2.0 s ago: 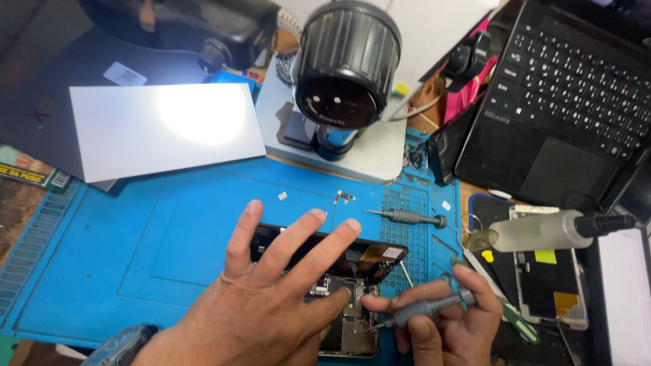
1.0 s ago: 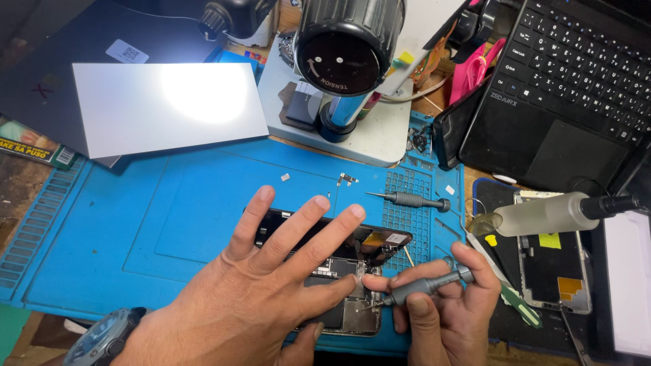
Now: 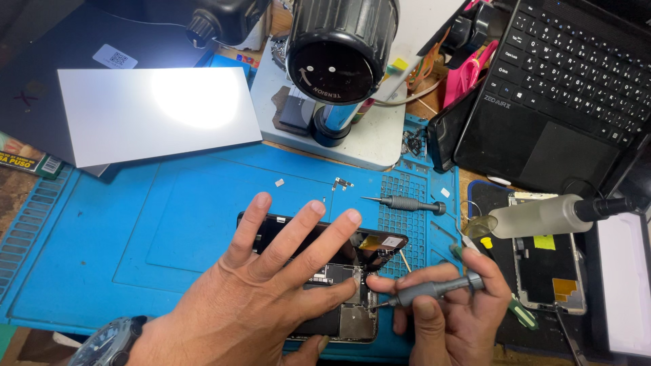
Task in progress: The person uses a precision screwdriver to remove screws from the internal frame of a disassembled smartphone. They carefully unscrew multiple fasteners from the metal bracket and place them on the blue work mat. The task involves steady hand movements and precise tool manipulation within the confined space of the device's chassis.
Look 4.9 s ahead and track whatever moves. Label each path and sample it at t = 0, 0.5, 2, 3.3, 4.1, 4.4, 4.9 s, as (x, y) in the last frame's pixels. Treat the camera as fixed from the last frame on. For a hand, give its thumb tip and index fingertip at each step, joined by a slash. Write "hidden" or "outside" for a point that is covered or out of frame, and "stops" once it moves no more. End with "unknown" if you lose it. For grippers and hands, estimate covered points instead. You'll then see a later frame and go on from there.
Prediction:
grey precision screwdriver: (427, 292) (421, 293) (418, 292) (416, 288) (422, 287) (417, 285) (414, 285)
left hand: (328, 354)/(355, 286) (326, 350)/(346, 293) (323, 351)/(348, 298) (325, 353)/(352, 293) (321, 353)/(345, 300) stops
right hand: (430, 288)/(470, 251) (417, 295)/(458, 254) (414, 293)/(456, 251) (413, 287)/(452, 246) (411, 285)/(465, 264) (406, 284)/(459, 263) (403, 285)/(456, 262)

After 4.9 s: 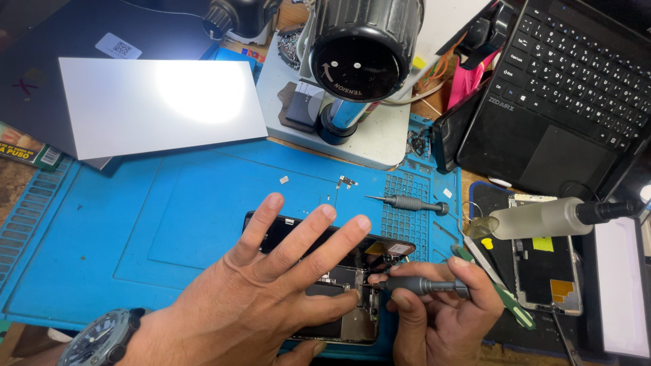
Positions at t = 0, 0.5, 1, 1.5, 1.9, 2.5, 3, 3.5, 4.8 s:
grey precision screwdriver: (417, 286) (415, 286) (405, 292) (399, 291) (398, 289) (395, 291) (434, 301) (412, 302) (410, 289)
left hand: (323, 356)/(352, 297) (325, 353)/(348, 296) (321, 352)/(350, 297) (321, 354)/(348, 302) (323, 353)/(348, 303) (320, 351)/(350, 301) (328, 352)/(347, 294) (332, 324)/(363, 252) (315, 312)/(365, 244)
right hand: (406, 285)/(459, 263) (405, 286)/(458, 262) (396, 301)/(440, 271) (397, 296)/(430, 268) (396, 293)/(428, 264) (384, 299)/(418, 268) (418, 304)/(494, 280) (401, 304)/(448, 283) (399, 294)/(445, 270)

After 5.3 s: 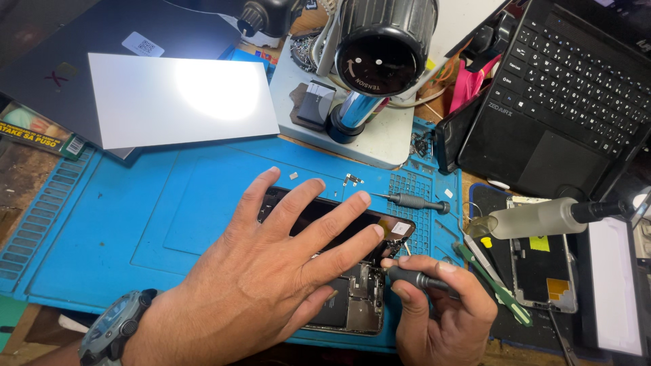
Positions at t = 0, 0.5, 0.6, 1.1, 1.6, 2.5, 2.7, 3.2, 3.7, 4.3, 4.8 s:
grey precision screwdriver: (415, 279) (412, 282) (412, 284) (405, 299) (430, 315) (407, 185) (396, 189) (385, 198) (386, 198) (478, 305) (411, 290)
opened smartphone with black screen: (336, 262) (336, 263) (336, 262) (335, 263) (334, 268) (320, 280) (322, 279) (321, 281) (322, 283) (307, 278) (310, 282)
left hand: (328, 301)/(380, 231) (326, 304)/(381, 232) (328, 305)/(381, 233) (327, 303)/(375, 232) (326, 307)/(375, 239) (342, 352)/(331, 292) (335, 320)/(331, 298) (328, 319)/(337, 289) (330, 324)/(339, 290) (324, 316)/(319, 294) (327, 310)/(322, 291)
right hand: (402, 282)/(446, 264) (400, 287)/(444, 269) (400, 287)/(446, 271) (406, 309)/(445, 284) (427, 299)/(432, 266) (398, 197)/(437, 153) (391, 201)/(424, 158) (377, 211)/(403, 173) (379, 211)/(408, 171) (484, 309)/(542, 279) (411, 290)/(464, 262)

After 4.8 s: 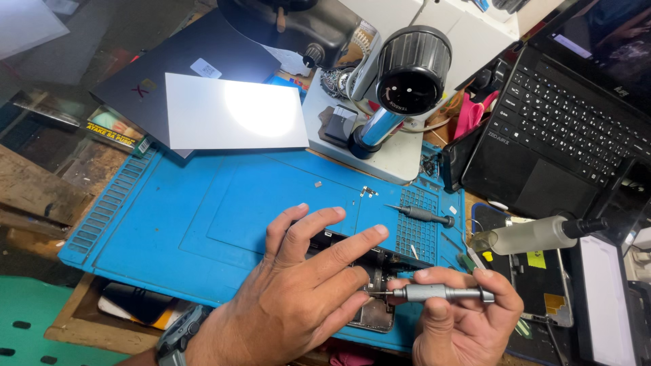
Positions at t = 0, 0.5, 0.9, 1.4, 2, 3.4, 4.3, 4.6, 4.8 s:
grey precision screwdriver: (431, 293) (426, 291) (431, 296) (429, 299) (426, 300) (430, 310) (430, 310) (449, 311) (421, 308)
left hand: (363, 301)/(358, 284) (360, 304)/(355, 294) (359, 299)/(354, 283) (360, 301)/(354, 286) (358, 298)/(355, 284) (358, 306)/(352, 293) (358, 307)/(354, 295) (352, 317)/(362, 288) (359, 326)/(364, 281)
right hand: (431, 291)/(478, 269) (423, 289)/(472, 267) (432, 298)/(481, 279) (429, 303)/(482, 285) (426, 302)/(478, 283) (431, 316)/(485, 302) (430, 313)/(485, 298) (446, 316)/(504, 301) (415, 316)/(468, 293)

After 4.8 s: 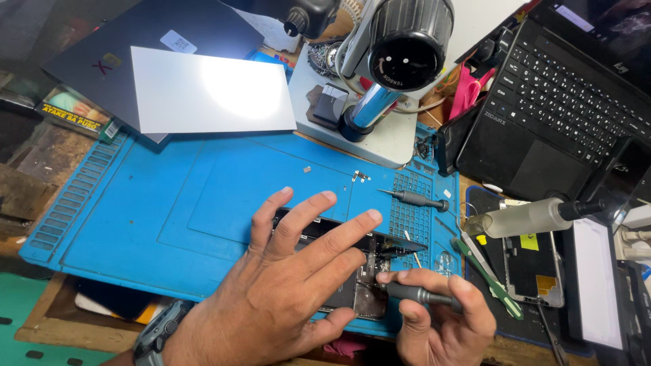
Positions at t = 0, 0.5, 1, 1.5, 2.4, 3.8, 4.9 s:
grey precision screwdriver: (415, 294) (410, 291) (409, 292) (437, 301) (427, 297) (418, 303) (421, 319)
left hand: (351, 315)/(356, 268) (354, 316)/(354, 267) (352, 318)/(354, 267) (347, 302)/(346, 289) (344, 304)/(350, 294) (355, 307)/(338, 290) (357, 313)/(332, 290)
right hand: (408, 302)/(464, 279) (400, 299)/(449, 273) (399, 299)/(448, 273) (438, 309)/(489, 289) (430, 303)/(485, 279) (422, 309)/(476, 280) (450, 314)/(416, 294)

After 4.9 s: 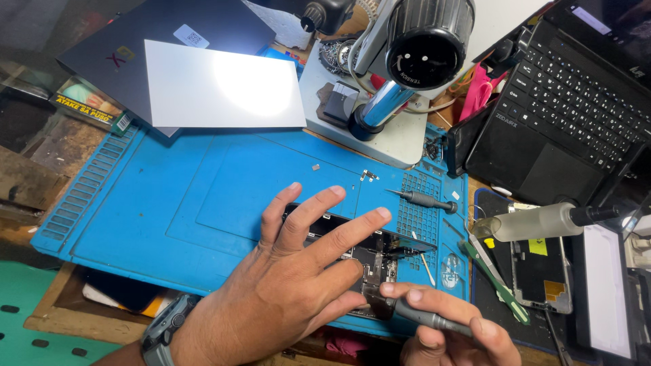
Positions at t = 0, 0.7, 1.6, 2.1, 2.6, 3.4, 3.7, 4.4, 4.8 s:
grey precision screwdriver: (427, 318) (426, 303) (412, 292) (411, 292) (411, 294) (400, 283) (401, 284) (519, 210) (420, 187)
left hand: (365, 310)/(341, 287) (370, 315)/(346, 285) (365, 331)/(353, 274) (365, 334)/(352, 274) (366, 332)/(354, 272) (366, 333)/(357, 272) (361, 326)/(353, 269) (348, 295)/(354, 275) (362, 311)/(350, 284)
right hand: (457, 314)/(423, 293) (426, 316)/(477, 297) (413, 302)/(455, 280) (412, 302)/(453, 280) (407, 306)/(453, 288) (391, 291)/(425, 268) (379, 296)/(424, 267) (515, 228)/(579, 199) (414, 200)/(449, 157)

